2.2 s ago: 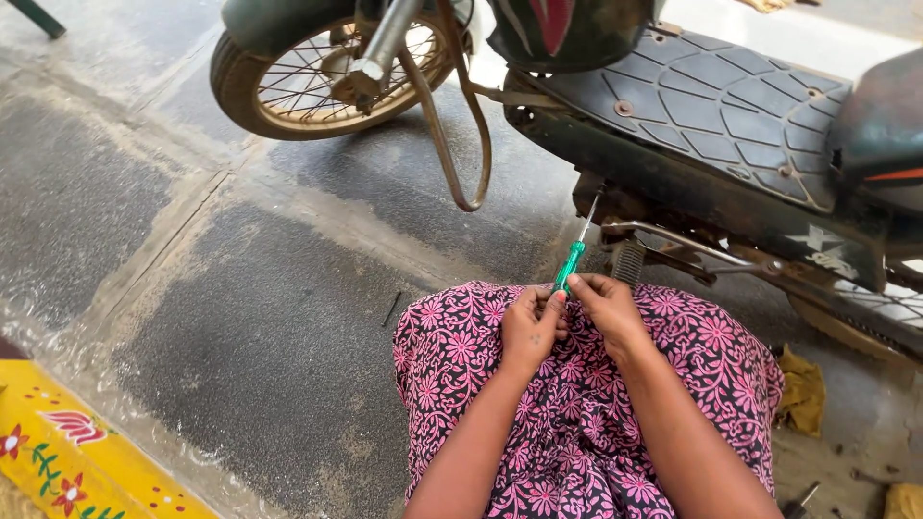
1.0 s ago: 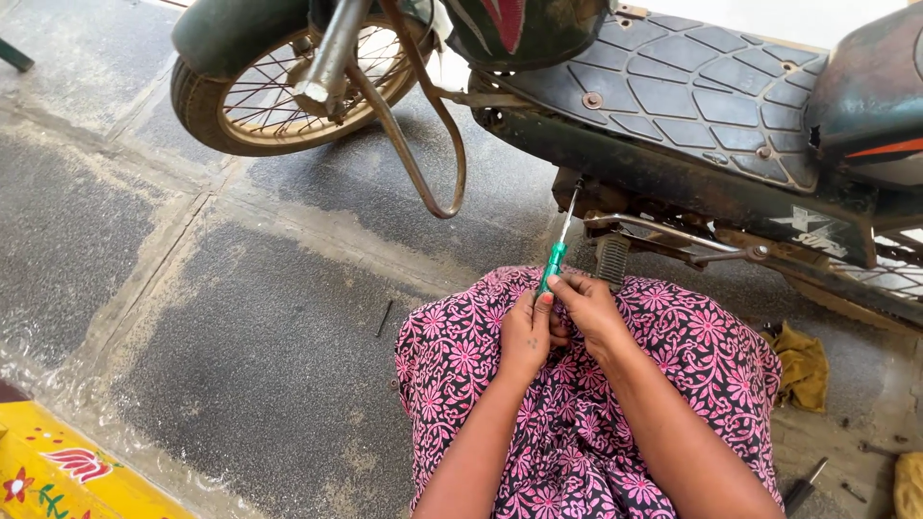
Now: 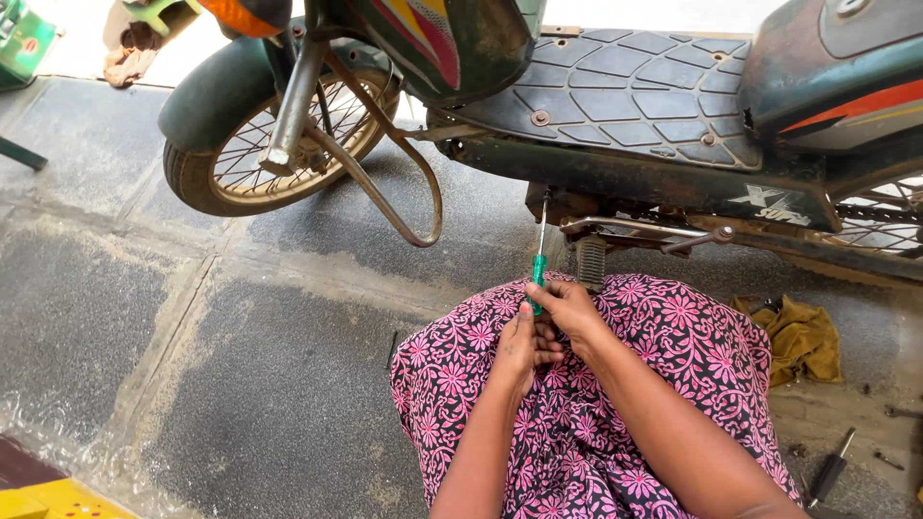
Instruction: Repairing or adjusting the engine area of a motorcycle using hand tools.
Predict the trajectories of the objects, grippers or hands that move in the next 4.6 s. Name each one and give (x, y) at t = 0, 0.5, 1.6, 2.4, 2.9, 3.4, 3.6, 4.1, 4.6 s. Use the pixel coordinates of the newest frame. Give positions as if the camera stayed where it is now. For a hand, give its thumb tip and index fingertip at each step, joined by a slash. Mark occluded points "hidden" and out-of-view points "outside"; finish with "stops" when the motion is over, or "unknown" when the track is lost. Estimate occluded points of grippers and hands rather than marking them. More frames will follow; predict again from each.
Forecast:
left hand: (525, 305)/(548, 322) (540, 315)/(525, 311) (545, 314)/(532, 305) (534, 303)/(547, 315) (550, 312)/(540, 307) (536, 306)/(548, 317) (537, 307)/(534, 307) (547, 317)/(528, 306) (533, 305)/(543, 318)
right hand: (529, 286)/(531, 301) (526, 287)/(529, 294) (536, 287)/(544, 274) (538, 283)/(554, 258) (533, 285)/(540, 275) (531, 283)/(528, 277) (529, 282)/(526, 279) (532, 289)/(536, 277) (536, 283)/(534, 273)

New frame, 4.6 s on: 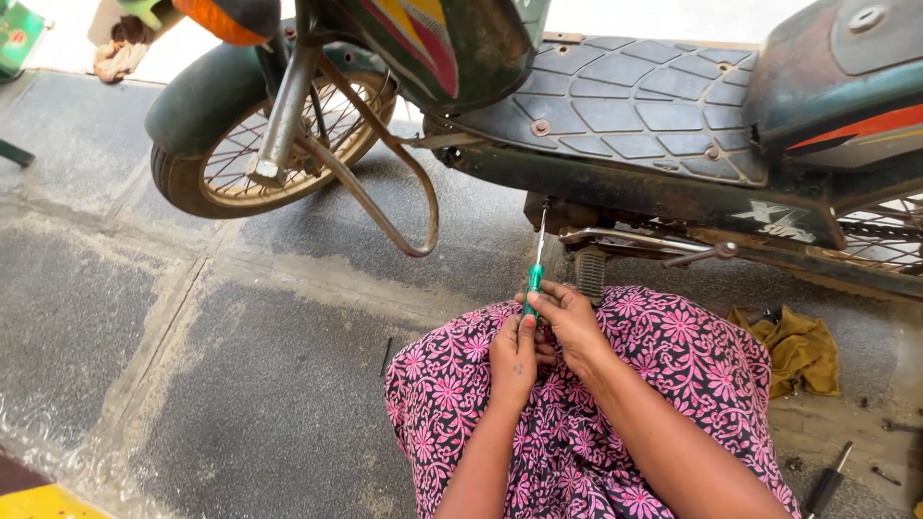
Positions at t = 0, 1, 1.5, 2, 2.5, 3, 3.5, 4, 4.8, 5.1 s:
left hand: (530, 317)/(540, 329) (521, 316)/(538, 327) (527, 323)/(517, 320) (526, 319)/(528, 324) (521, 327)/(514, 320) (539, 327)/(527, 321) (530, 323)/(520, 319) (539, 324)/(540, 327) (545, 327)/(526, 323) (528, 315)/(550, 327)
right hand: (532, 295)/(531, 284) (531, 301)/(535, 287) (527, 299)/(531, 286) (528, 303)/(543, 278) (521, 303)/(531, 289) (532, 305)/(546, 279) (528, 301)/(535, 288) (534, 301)/(552, 275) stops

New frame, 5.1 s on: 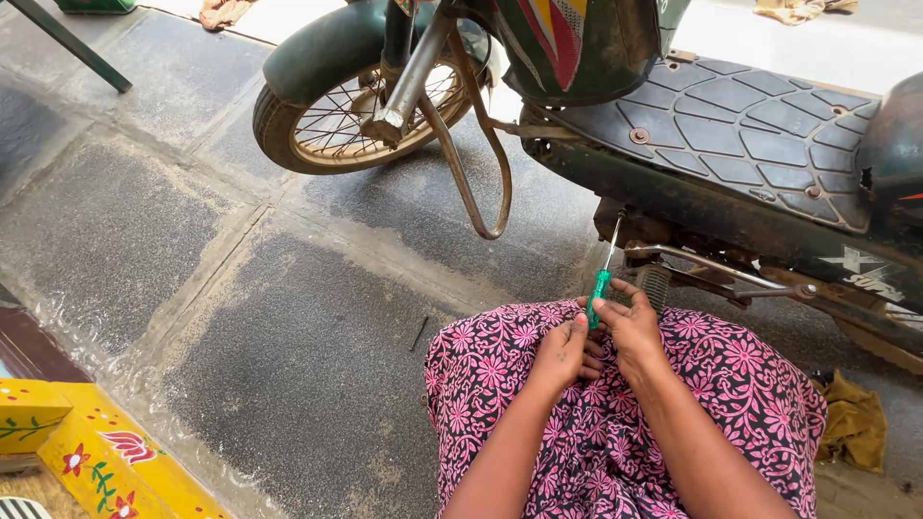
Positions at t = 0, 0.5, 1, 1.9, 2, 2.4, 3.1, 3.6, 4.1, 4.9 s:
left hand: (582, 315)/(600, 334) (590, 326)/(581, 326) (593, 332)/(576, 321) (588, 327)/(582, 314) (591, 329)/(583, 313) (579, 317)/(592, 329) (596, 331)/(583, 315) (583, 317)/(590, 327) (597, 327)/(590, 315) (595, 325)/(597, 329)
right hand: (596, 300)/(611, 282) (589, 301)/(607, 285) (589, 307)/(614, 285) (588, 304)/(613, 287) (590, 305)/(614, 288) (592, 307)/(612, 288) (587, 306)/(598, 290) stops

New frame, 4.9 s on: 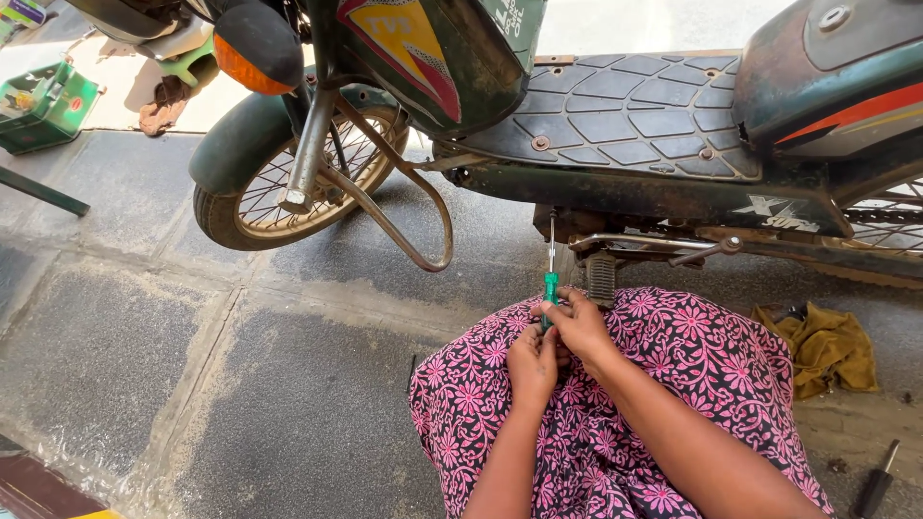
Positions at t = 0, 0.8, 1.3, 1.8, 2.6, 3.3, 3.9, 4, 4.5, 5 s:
left hand: (553, 328)/(557, 331) (545, 329)/(550, 335) (541, 323)/(532, 320) (545, 327)/(529, 317) (536, 329)/(532, 314) (545, 326)/(545, 326) (551, 329)/(539, 322) (538, 323)/(547, 331) (539, 319)/(549, 328) (544, 328)/(532, 314)

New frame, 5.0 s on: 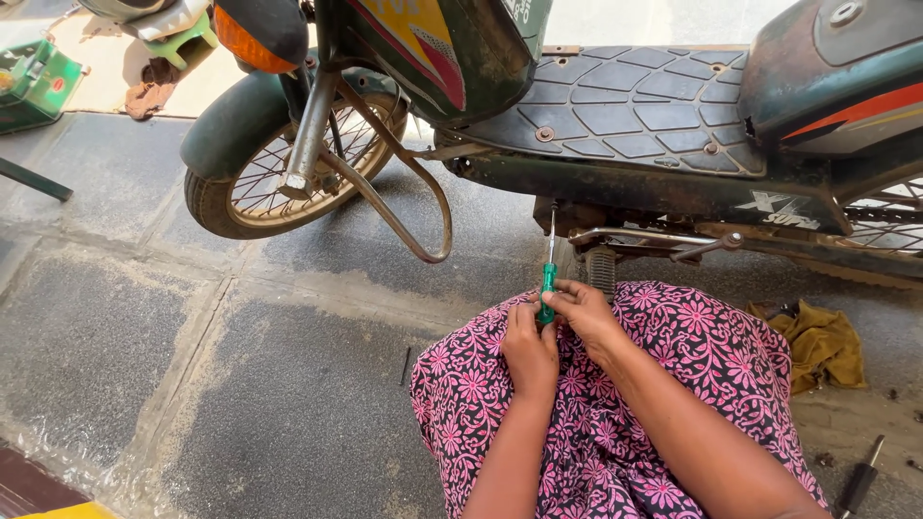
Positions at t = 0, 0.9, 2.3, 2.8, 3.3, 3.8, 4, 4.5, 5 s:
left hand: (549, 320)/(538, 306) (549, 319)/(541, 306) (555, 327)/(541, 314) (392, 207)/(375, 208) (397, 204)/(393, 223) stops
right hand: (547, 293)/(544, 285) (547, 295)/(546, 286) (544, 288)/(537, 293) (549, 289)/(541, 287) (557, 275)/(536, 274) (540, 281)/(542, 280) (548, 277)/(536, 278) (547, 279)/(548, 282) (559, 273)/(535, 274)

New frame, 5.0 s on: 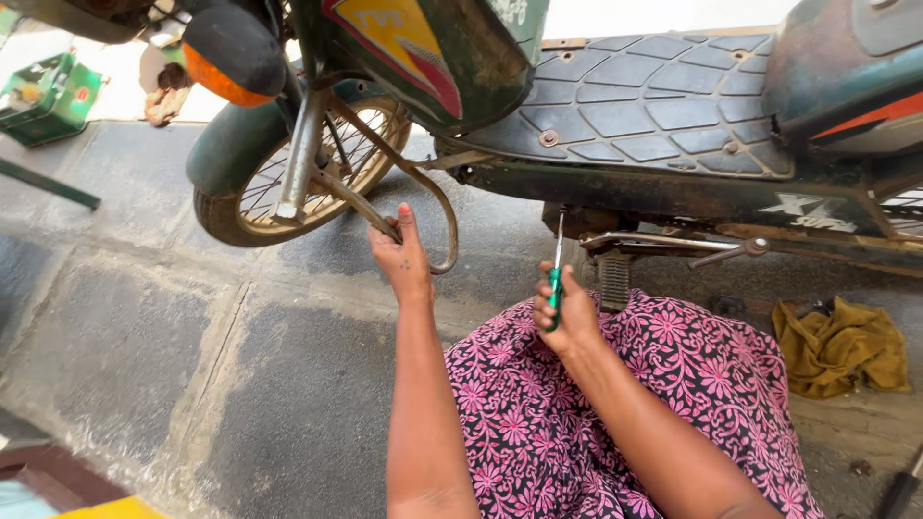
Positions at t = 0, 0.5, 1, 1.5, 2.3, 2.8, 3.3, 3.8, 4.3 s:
green-handled screwdriver: (555, 271) (555, 275) (551, 274) (550, 273) (547, 264) (548, 264) (556, 266) (584, 262) (591, 266)
left hand: (404, 206)/(400, 226) (401, 208)/(398, 226) (501, 299)/(467, 305) (537, 316)/(554, 327) (543, 316)/(536, 300) (536, 308)/(556, 318) (557, 324)/(543, 317) (413, 399)/(406, 396) (422, 435)/(419, 438)
right hand: (569, 267)/(544, 269) (557, 274)/(553, 284) (565, 264)/(540, 271) (561, 262)/(540, 270) (533, 283)/(544, 273) (542, 282)/(559, 265) (544, 287)/(555, 270) (585, 276)/(583, 275) (594, 275)/(589, 272)

